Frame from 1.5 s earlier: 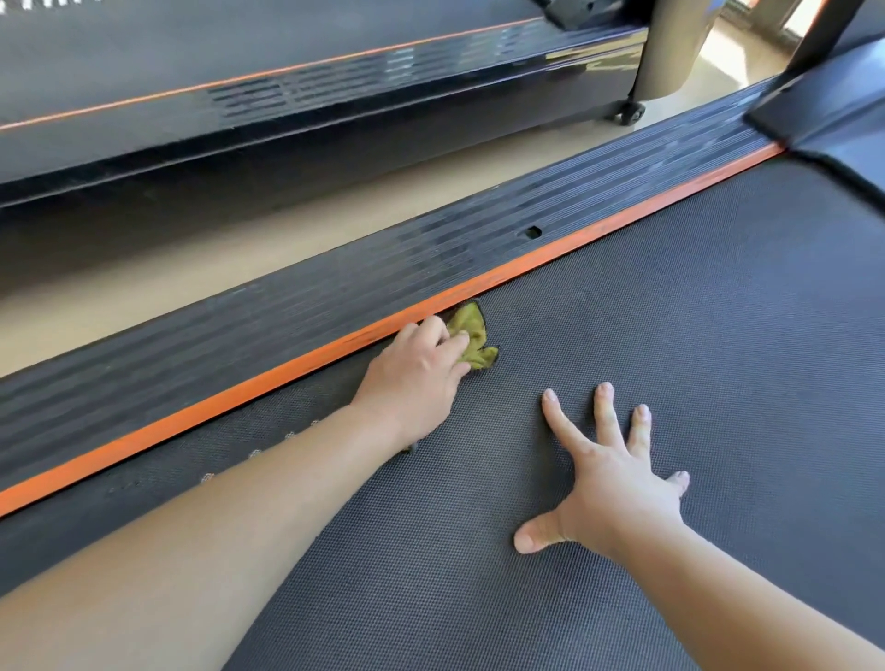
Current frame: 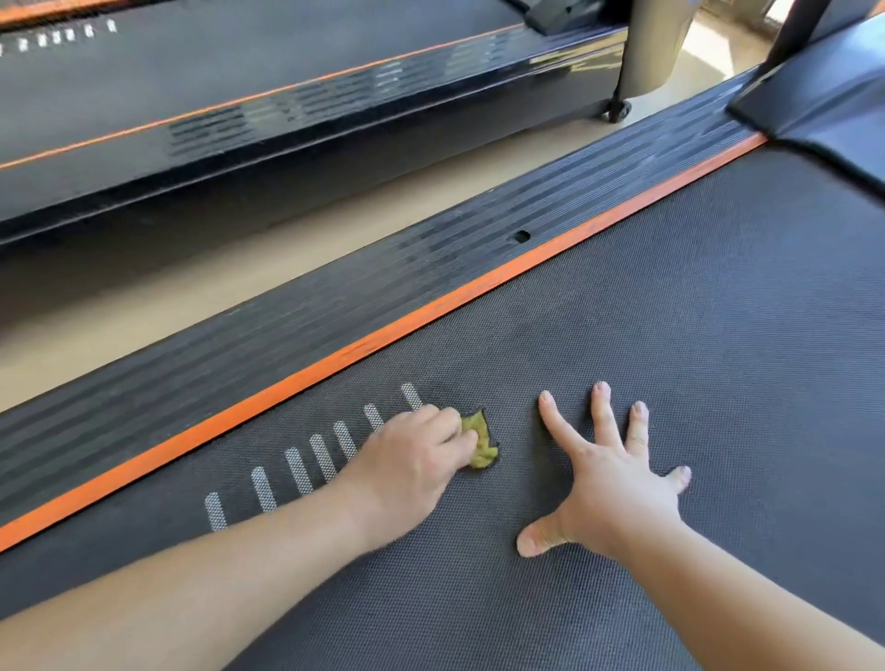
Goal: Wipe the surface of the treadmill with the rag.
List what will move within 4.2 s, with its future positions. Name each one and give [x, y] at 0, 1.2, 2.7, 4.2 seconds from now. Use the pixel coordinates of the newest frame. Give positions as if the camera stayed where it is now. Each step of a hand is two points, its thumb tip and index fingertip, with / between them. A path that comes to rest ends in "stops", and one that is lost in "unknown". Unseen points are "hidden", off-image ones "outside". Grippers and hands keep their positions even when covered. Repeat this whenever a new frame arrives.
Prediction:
gray and green rag: [474, 443] [468, 423] [461, 377] [461, 398]
left hand: [455, 451]/[460, 451] [461, 451]/[470, 418] [432, 393]/[450, 357] [440, 405]/[445, 358]

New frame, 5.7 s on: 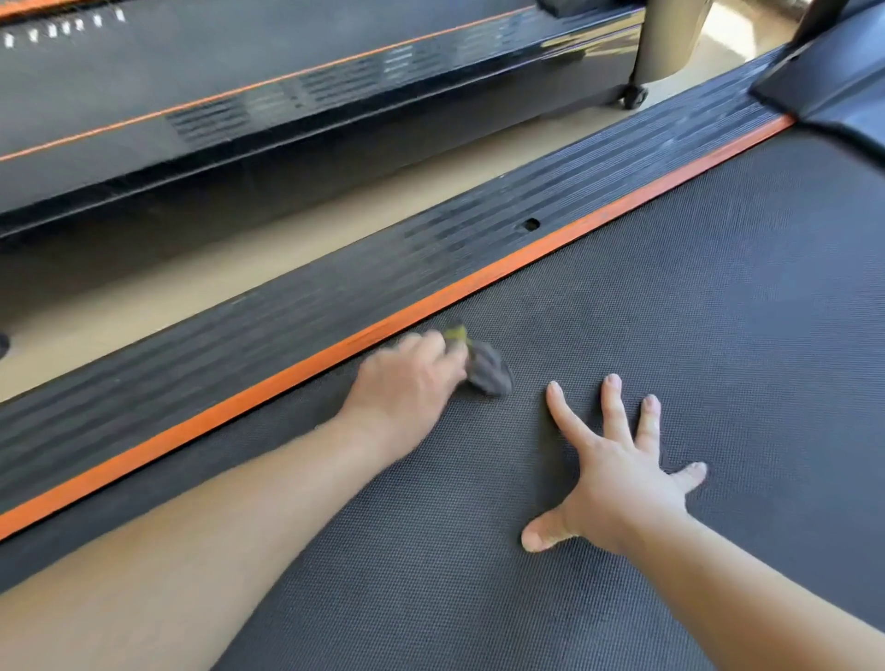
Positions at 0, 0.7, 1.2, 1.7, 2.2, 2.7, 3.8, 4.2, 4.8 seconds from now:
gray and green rag: [474, 364] [468, 448] [387, 461] [371, 429] [337, 463] [291, 494] [333, 611] outside [359, 555]
left hand: [456, 368]/[450, 351] [463, 483]/[459, 454] [366, 512]/[367, 447] [328, 456]/[361, 417] [326, 534]/[348, 477] [310, 568]/[316, 501] [325, 582]/[332, 504] [367, 612]/[368, 592] [353, 562]/[367, 493]
right hand: [514, 552]/[547, 380] [511, 552]/[551, 375] [424, 592]/[426, 410] [409, 596]/[411, 423] [405, 596]/[406, 421] [398, 605]/[406, 427] [383, 618]/[371, 497] [427, 533]/[441, 555] [452, 563]/[473, 424]

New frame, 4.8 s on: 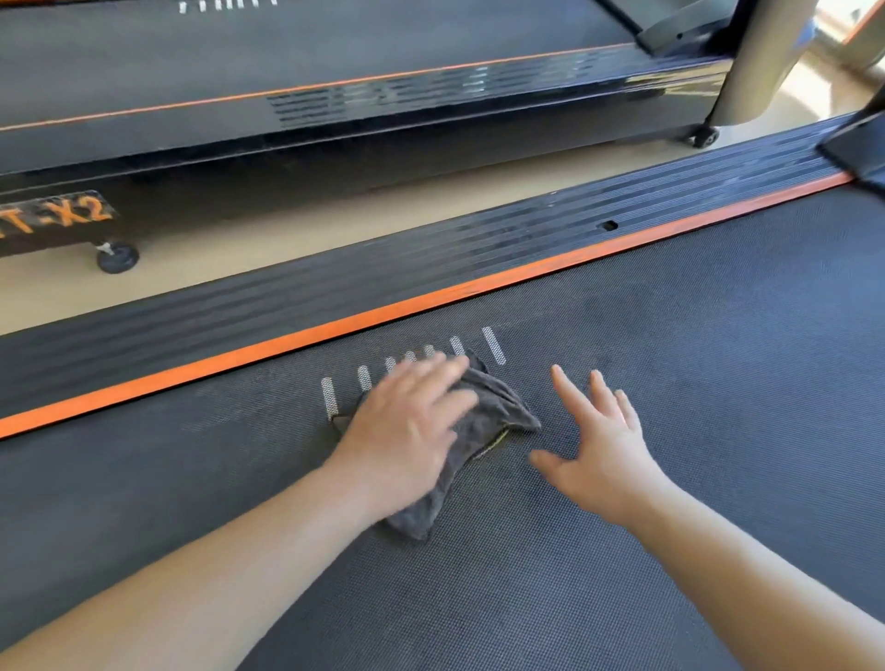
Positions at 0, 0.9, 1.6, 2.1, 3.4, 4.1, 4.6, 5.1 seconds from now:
gray and green rag: [456, 436] [494, 387] [520, 423] [515, 459] [533, 410] [600, 314] [614, 335] [617, 337]
left hand: [451, 441]/[469, 393] [524, 397]/[525, 357] [515, 427]/[506, 411] [478, 416]/[475, 396] [542, 462]/[543, 411] [617, 341]/[607, 300] [629, 375]/[626, 338] [639, 367]/[633, 327]
right hand: [524, 455]/[555, 358] [545, 530]/[563, 388] [564, 389]/[551, 389] [585, 374]/[598, 385] [592, 580]/[639, 434] [645, 546]/[700, 412] stops

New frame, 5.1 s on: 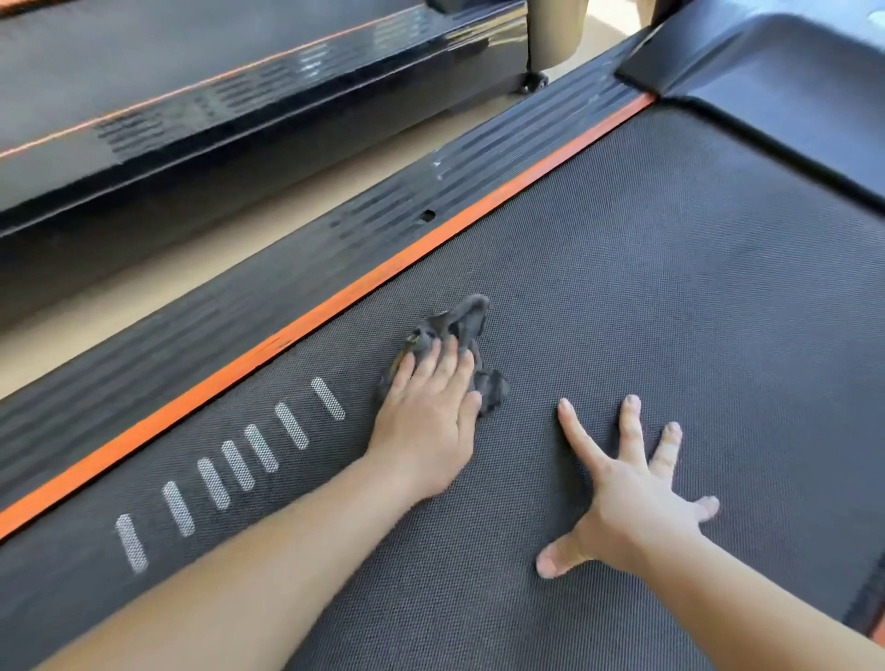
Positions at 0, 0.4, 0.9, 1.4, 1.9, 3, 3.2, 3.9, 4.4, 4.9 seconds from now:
gray and green rag: [449, 349] [454, 361] [466, 372] [459, 374] [448, 345] [532, 459] [455, 334] [535, 481] [477, 579] [301, 527]
left hand: [477, 378]/[468, 330] [480, 414]/[472, 361] [454, 405]/[465, 354] [483, 440]/[489, 384] [455, 361]/[458, 313] [527, 492]/[534, 436] [461, 333]/[458, 289] [522, 519]/[525, 460] [518, 660]/[522, 586] [353, 609]/[359, 526]
right hand: [525, 582]/[558, 398] [527, 586]/[559, 400] [521, 587]/[557, 396] [522, 587]/[559, 399] [523, 587]/[559, 398] [526, 582]/[560, 397] [527, 581]/[560, 397] [528, 581]/[553, 397] [520, 574]/[564, 413] [398, 614]/[392, 419]

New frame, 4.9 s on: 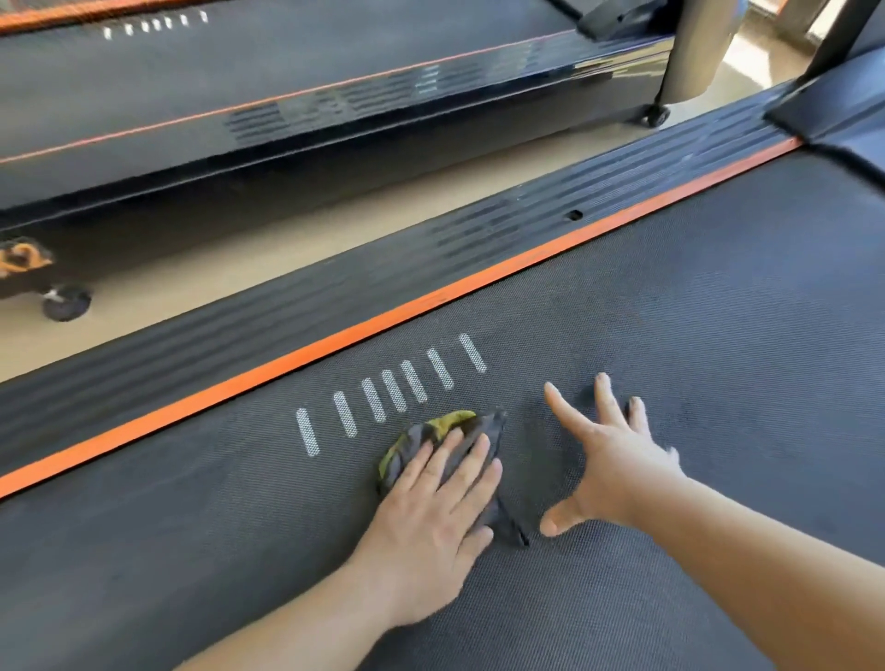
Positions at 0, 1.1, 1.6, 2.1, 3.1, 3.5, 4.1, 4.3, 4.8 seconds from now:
gray and green rag: [449, 450] [533, 313] [398, 394] [492, 311] [396, 408] [499, 330] [353, 424] [263, 456] [416, 372]
left hand: [490, 525]/[496, 461] [551, 356]/[564, 317] [401, 435]/[401, 408] [501, 356]/[510, 311] [435, 436]/[418, 367] [518, 342]/[516, 302] [358, 444]/[359, 410] [279, 453]/[278, 421] [423, 394]/[420, 354]
right hand: [533, 536]/[543, 376] [557, 515]/[569, 366] [549, 519]/[566, 357] [512, 505]/[528, 361] [488, 501]/[509, 358] [494, 496]/[515, 360] [486, 501]/[510, 357] [463, 511]/[492, 353] [461, 518]/[479, 368]

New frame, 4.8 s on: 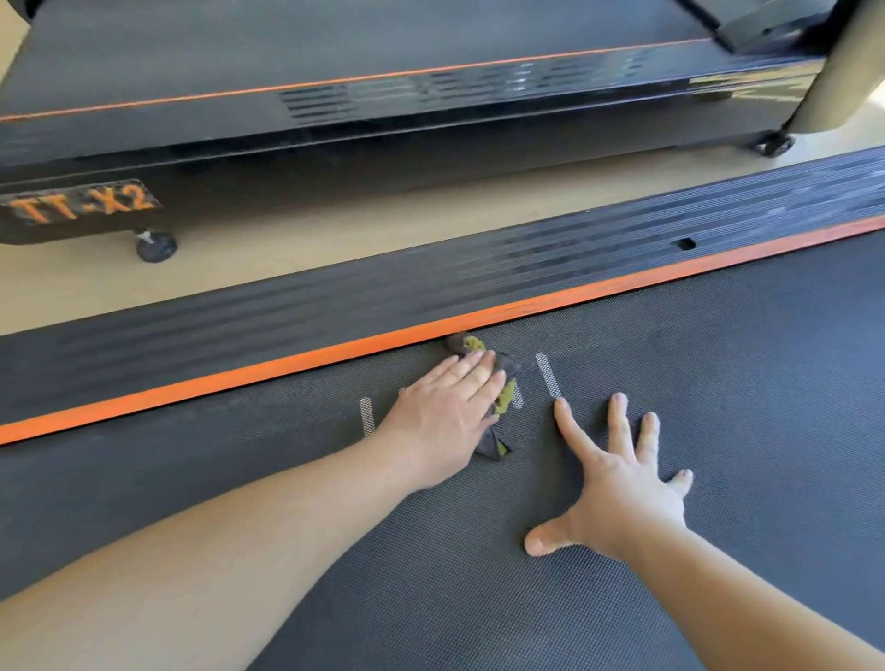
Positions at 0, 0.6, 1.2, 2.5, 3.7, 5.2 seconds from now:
gray and green rag: [487, 383] [468, 407] [430, 407] [518, 375] [509, 404] [542, 388]
left hand: [493, 408]/[493, 364] [494, 431]/[497, 374] [476, 443]/[461, 390] [559, 411]/[533, 368] [504, 443]/[525, 396] [554, 400]/[555, 381]
right hand: [516, 551]/[558, 393] [511, 560]/[556, 398] [523, 562]/[559, 398] [583, 538]/[629, 385] [581, 542]/[631, 386] [590, 535]/[639, 384]

